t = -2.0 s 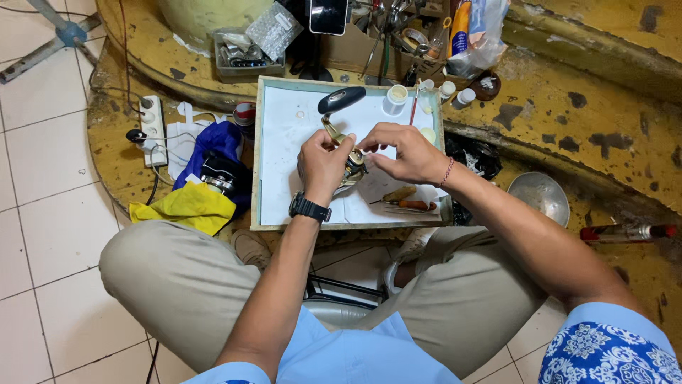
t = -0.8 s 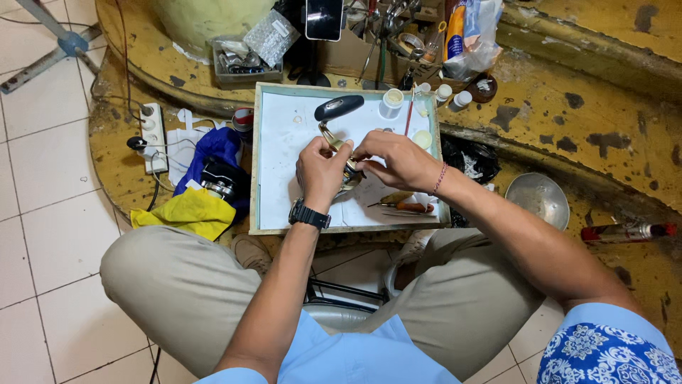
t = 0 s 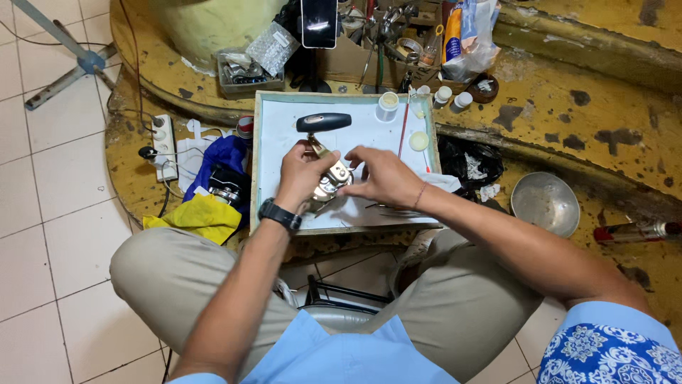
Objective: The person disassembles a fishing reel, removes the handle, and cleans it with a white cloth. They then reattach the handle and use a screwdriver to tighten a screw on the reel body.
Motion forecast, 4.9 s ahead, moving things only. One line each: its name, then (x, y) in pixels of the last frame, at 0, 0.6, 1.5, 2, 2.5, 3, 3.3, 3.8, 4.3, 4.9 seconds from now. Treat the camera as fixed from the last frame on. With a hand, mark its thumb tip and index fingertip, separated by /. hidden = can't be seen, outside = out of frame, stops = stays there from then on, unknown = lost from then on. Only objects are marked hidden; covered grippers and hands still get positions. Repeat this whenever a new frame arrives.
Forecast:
gold fishing reel with black handle knob: (331, 181) (321, 163) (334, 157) (353, 153) (358, 156) (353, 157) (331, 159) (325, 153) (337, 156) (342, 159)
left hand: (341, 155)/(326, 152) (332, 137)/(316, 137) (338, 127)/(327, 123) (356, 133)/(349, 133) (361, 136)/(354, 136) (357, 134)/(349, 136) (338, 120)/(335, 125) (331, 113)/(330, 118) (336, 115)/(331, 128) (342, 127)/(335, 124)
right hand: (340, 191)/(346, 160) (330, 181)/(326, 148) (362, 149)/(362, 146) (376, 150)/(385, 150) (374, 151)/(386, 156) (374, 148)/(380, 150) (400, 132)/(399, 129) (441, 152)/(437, 148) (359, 147)/(363, 123) (350, 162)/(364, 125)

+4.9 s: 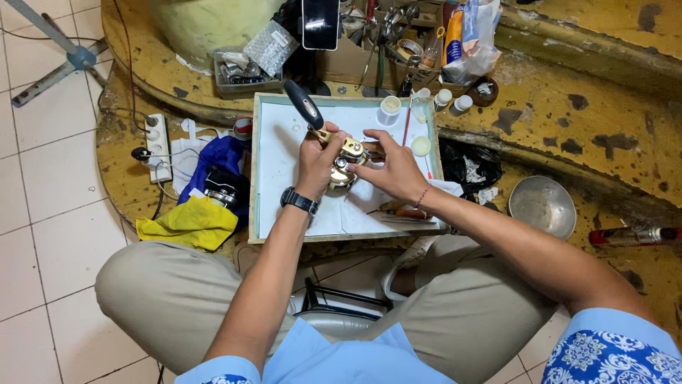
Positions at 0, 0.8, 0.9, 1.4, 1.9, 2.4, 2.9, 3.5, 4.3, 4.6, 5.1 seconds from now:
gold fishing reel with black handle knob: (343, 165) (345, 163) (345, 164) (347, 163) (349, 163) (351, 166) (351, 163) (368, 159) (365, 161) (359, 162) (367, 162)
left hand: (343, 132)/(336, 129) (348, 135)/(342, 123) (345, 135)/(340, 125) (350, 133)/(347, 131) (352, 134)/(346, 130) (347, 136)/(350, 137) (347, 135)/(350, 135) (364, 145)/(364, 166) (357, 135)/(357, 171) (352, 140)/(351, 167) (361, 148)/(365, 155)
right hand: (352, 169)/(366, 131) (353, 169)/(364, 128) (355, 168)/(362, 126) (367, 161)/(363, 129) (365, 144)/(370, 143) (364, 143)/(367, 143) (371, 155)/(370, 145) (396, 161)/(403, 161) (391, 160)/(396, 157) (379, 146)/(379, 145) (378, 150)/(392, 161)

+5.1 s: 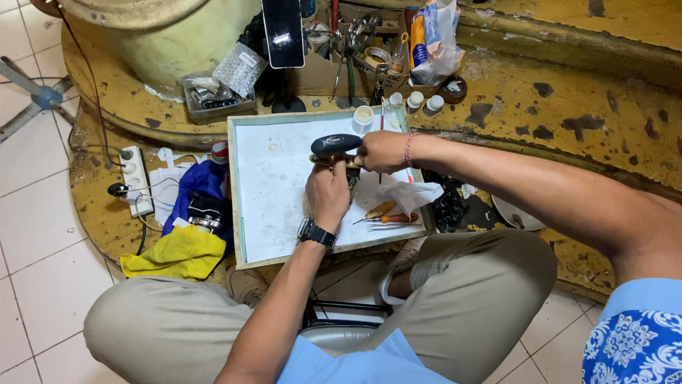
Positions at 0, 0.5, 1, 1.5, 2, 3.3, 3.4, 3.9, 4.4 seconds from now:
gold fishing reel with black handle knob: (346, 173) (339, 177) (331, 183) (323, 179) (322, 177) (330, 180) (330, 180) (319, 181) (293, 180)
yellow and black socket screwdriver: hidden hidden hidden hidden hidden (444, 192) (445, 195) (436, 189) (511, 152)
thin wooden stick: hidden hidden (418, 167) (418, 167) (418, 167) (452, 176) (441, 176) (448, 183) (442, 187)
left hand: (338, 160)/(344, 167) (334, 149)/(344, 146) (327, 164)/(335, 148) (339, 205)/(324, 156) (343, 203)/(317, 153) (349, 205)/(324, 160) (349, 206)/(326, 159) (343, 204)/(323, 180) (307, 204)/(287, 146)
right hand: (356, 159)/(371, 169) (362, 159)/(364, 157) (466, 151)/(451, 158) (403, 175)/(399, 175) (403, 193)/(409, 188) (456, 198)/(464, 179) (451, 188)/(451, 186) (442, 193)/(444, 188) (516, 169)/(513, 165)

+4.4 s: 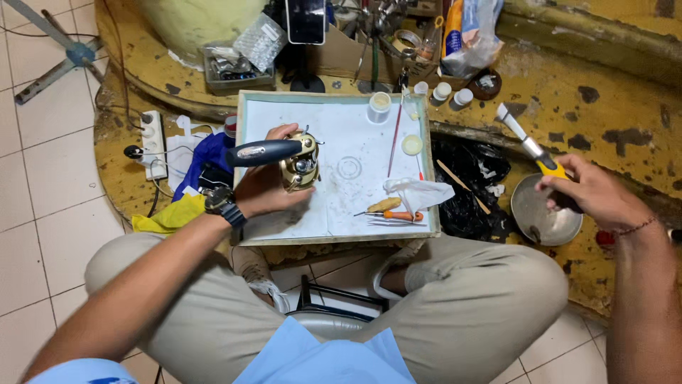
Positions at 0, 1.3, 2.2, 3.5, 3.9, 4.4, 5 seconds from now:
yellow and black socket screwdriver: (541, 158) (370, 176) (371, 70) (332, 131) (330, 128) (326, 132) (369, 157)
left hand: (311, 189)/(297, 127) (286, 187)/(311, 149) (291, 210)/(313, 142) (293, 188)/(306, 137) (290, 187)/(289, 136) (316, 181)/(297, 137) (316, 169)/(295, 127)
right hand: (545, 178)/(543, 173) (385, 190)/(389, 187) (351, 118)/(370, 98) (311, 171)/(330, 158) (308, 170)/(325, 156) (312, 174)/(324, 159) (384, 172)/(385, 167)

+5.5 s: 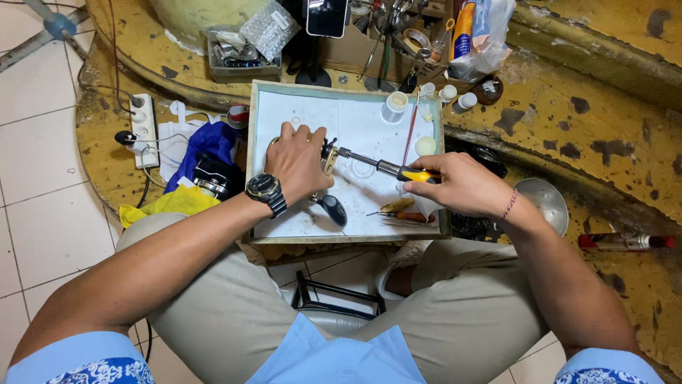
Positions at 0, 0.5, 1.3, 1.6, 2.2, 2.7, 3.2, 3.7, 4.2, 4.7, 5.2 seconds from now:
gold fishing reel with black handle knob: (320, 159) (322, 161) (322, 161) (321, 159) (320, 159) (320, 159) (321, 161) (318, 155) (329, 164) stops
left hand: (327, 177)/(320, 134) (329, 179)/(324, 139) (332, 177)/(322, 141) (333, 176)/(321, 141) (332, 177)/(320, 140) (333, 177)/(319, 140) (334, 177)/(321, 139) (334, 172)/(319, 134) (348, 182)/(331, 142) stops
right hand: (412, 186)/(410, 175) (408, 182)/(408, 185) (410, 179)/(407, 164) (409, 180)/(405, 159) (411, 186)/(422, 168) (411, 174)/(422, 166) (408, 177)/(416, 186) (413, 173)/(403, 157) (416, 172)/(414, 177) (420, 178)/(420, 165) (419, 176)/(421, 189)

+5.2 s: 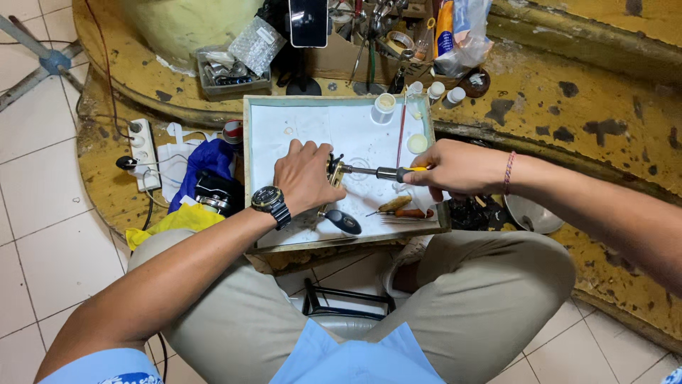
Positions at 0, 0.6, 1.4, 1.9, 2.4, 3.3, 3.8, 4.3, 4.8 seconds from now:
gold fishing reel with black handle knob: (327, 173) (325, 172) (323, 170) (325, 171) (324, 171) (323, 170) (320, 169) (316, 165) (328, 168)
yellow and black socket screwdriver: (391, 173) (388, 168) (382, 166) (386, 168) (383, 171) (380, 168) (377, 165) (389, 153) (407, 127)
left hand: (345, 188)/(327, 152) (344, 187)/(325, 152) (342, 184)/(322, 150) (343, 184)/(325, 152) (340, 188)/(325, 150) (333, 186)/(323, 148) (332, 188)/(322, 148) (332, 185)/(317, 144) (338, 195)/(342, 145)
right hand: (411, 174)/(415, 187) (409, 186)/(398, 154) (424, 178)/(400, 164) (407, 174)/(407, 163) (408, 186)/(407, 169) (406, 181)/(400, 164) (401, 173)/(400, 158) (410, 171)/(415, 151) (405, 158)/(410, 149)

